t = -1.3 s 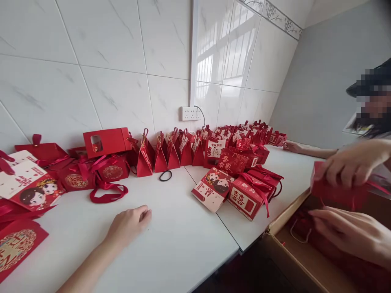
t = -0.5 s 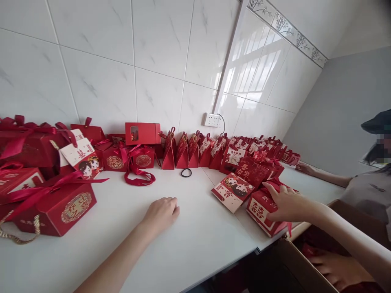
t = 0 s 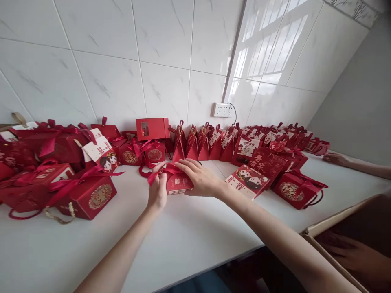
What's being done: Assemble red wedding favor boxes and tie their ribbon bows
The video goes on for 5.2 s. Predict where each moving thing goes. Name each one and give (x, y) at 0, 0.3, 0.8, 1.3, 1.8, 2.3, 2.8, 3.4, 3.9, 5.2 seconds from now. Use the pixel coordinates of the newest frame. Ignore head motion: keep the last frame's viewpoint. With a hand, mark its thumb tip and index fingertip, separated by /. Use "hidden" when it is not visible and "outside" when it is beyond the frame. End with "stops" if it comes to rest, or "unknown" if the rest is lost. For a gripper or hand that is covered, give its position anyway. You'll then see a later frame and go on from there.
left hand: (165, 172)/(168, 163) (170, 174)/(165, 163) (170, 170)/(168, 165) (161, 163)/(170, 187) (178, 185)/(175, 195) (177, 202)/(174, 209) (163, 181)/(162, 185) (180, 179)/(168, 162) (178, 178)/(167, 167) (172, 177)/(169, 186)
right hand: (185, 193)/(173, 164) (184, 190)/(191, 161) (190, 190)/(194, 158) (191, 190)/(193, 158) (191, 190)/(193, 160) (191, 189)/(193, 161) (190, 188)/(194, 159) (186, 190)/(188, 164) (191, 175)/(198, 182) (196, 171)/(201, 176)

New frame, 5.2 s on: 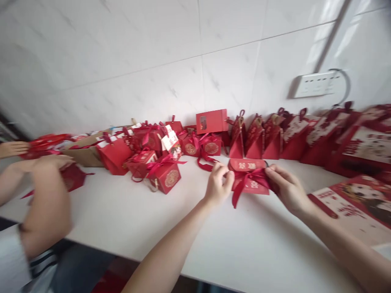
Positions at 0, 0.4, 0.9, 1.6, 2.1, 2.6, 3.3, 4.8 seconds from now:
left hand: (231, 171)/(228, 180) (233, 173)/(224, 181) (231, 173)/(223, 181) (231, 170)/(223, 180) (231, 169)/(225, 179) (233, 171)/(223, 181) (237, 172)/(229, 158) (236, 176)/(231, 158)
right hand: (266, 169)/(271, 177) (264, 167)/(271, 179) (265, 166)/(271, 179) (264, 166)/(268, 178) (264, 167)/(260, 173) (247, 193)/(257, 160) stops

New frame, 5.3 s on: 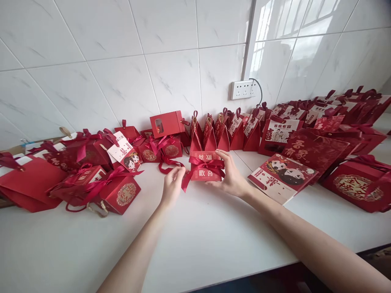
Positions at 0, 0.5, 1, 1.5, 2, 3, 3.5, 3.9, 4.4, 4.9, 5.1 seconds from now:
red favor box with white label and gold characters: (205, 166) (204, 168) (202, 171) (203, 171) (204, 169) (208, 164) (208, 164) (206, 165) (200, 172) stops
left hand: (185, 167)/(186, 174) (197, 177)/(197, 170) (198, 176)/(198, 173) (195, 176)/(194, 179) (194, 174)/(194, 174) (185, 176)/(180, 178) (209, 197)/(202, 199) (189, 176)/(183, 183) (186, 170)/(184, 175) stops
right hand: (205, 184)/(214, 151) (205, 186)/(212, 153) (203, 190)/(208, 156) (204, 190)/(208, 158) (204, 189)/(210, 156) (206, 181)/(215, 150) (207, 181)/(215, 150) (207, 181)/(214, 151) (208, 192)/(210, 152) (211, 164)/(211, 171) (213, 163)/(216, 172)

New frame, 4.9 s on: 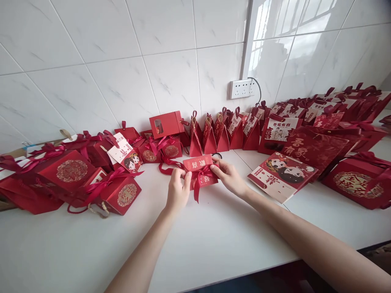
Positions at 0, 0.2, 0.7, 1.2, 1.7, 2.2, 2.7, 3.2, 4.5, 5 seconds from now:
left hand: (188, 172)/(185, 179) (188, 171)/(184, 177) (188, 169)/(186, 176) (190, 170)/(185, 176) (195, 173)/(185, 169) (195, 174)/(187, 169) (190, 170)/(187, 173) (189, 170)/(185, 177) stops
right hand: (211, 164)/(210, 170) (213, 163)/(216, 172) (213, 161)/(217, 171) (207, 173)/(207, 174) (209, 174)/(207, 173) (209, 176)/(209, 176) (210, 173)/(217, 176) (207, 180)/(210, 176) (215, 204)/(220, 212) (219, 164)/(214, 159)

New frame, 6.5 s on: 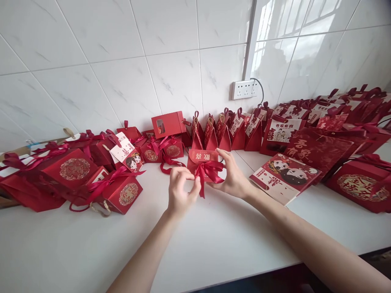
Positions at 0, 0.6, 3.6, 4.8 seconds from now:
red favor box with white label and gold characters: (203, 165) (202, 166) outside hidden
red favor box with round gold emblem: (363, 184) (363, 184) (363, 184) (201, 174)
right hand: (210, 181)/(216, 148) (208, 181)/(219, 151) outside (210, 182)/(200, 171)

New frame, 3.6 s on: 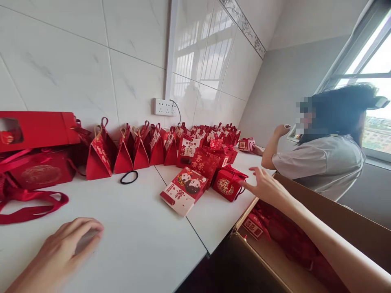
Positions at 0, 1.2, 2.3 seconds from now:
red favor box with round gold emblem: (229, 183) (88, 213) (104, 197)
right hand: (243, 182)/(247, 174) (101, 221)/(78, 211) (108, 215)/(100, 186)

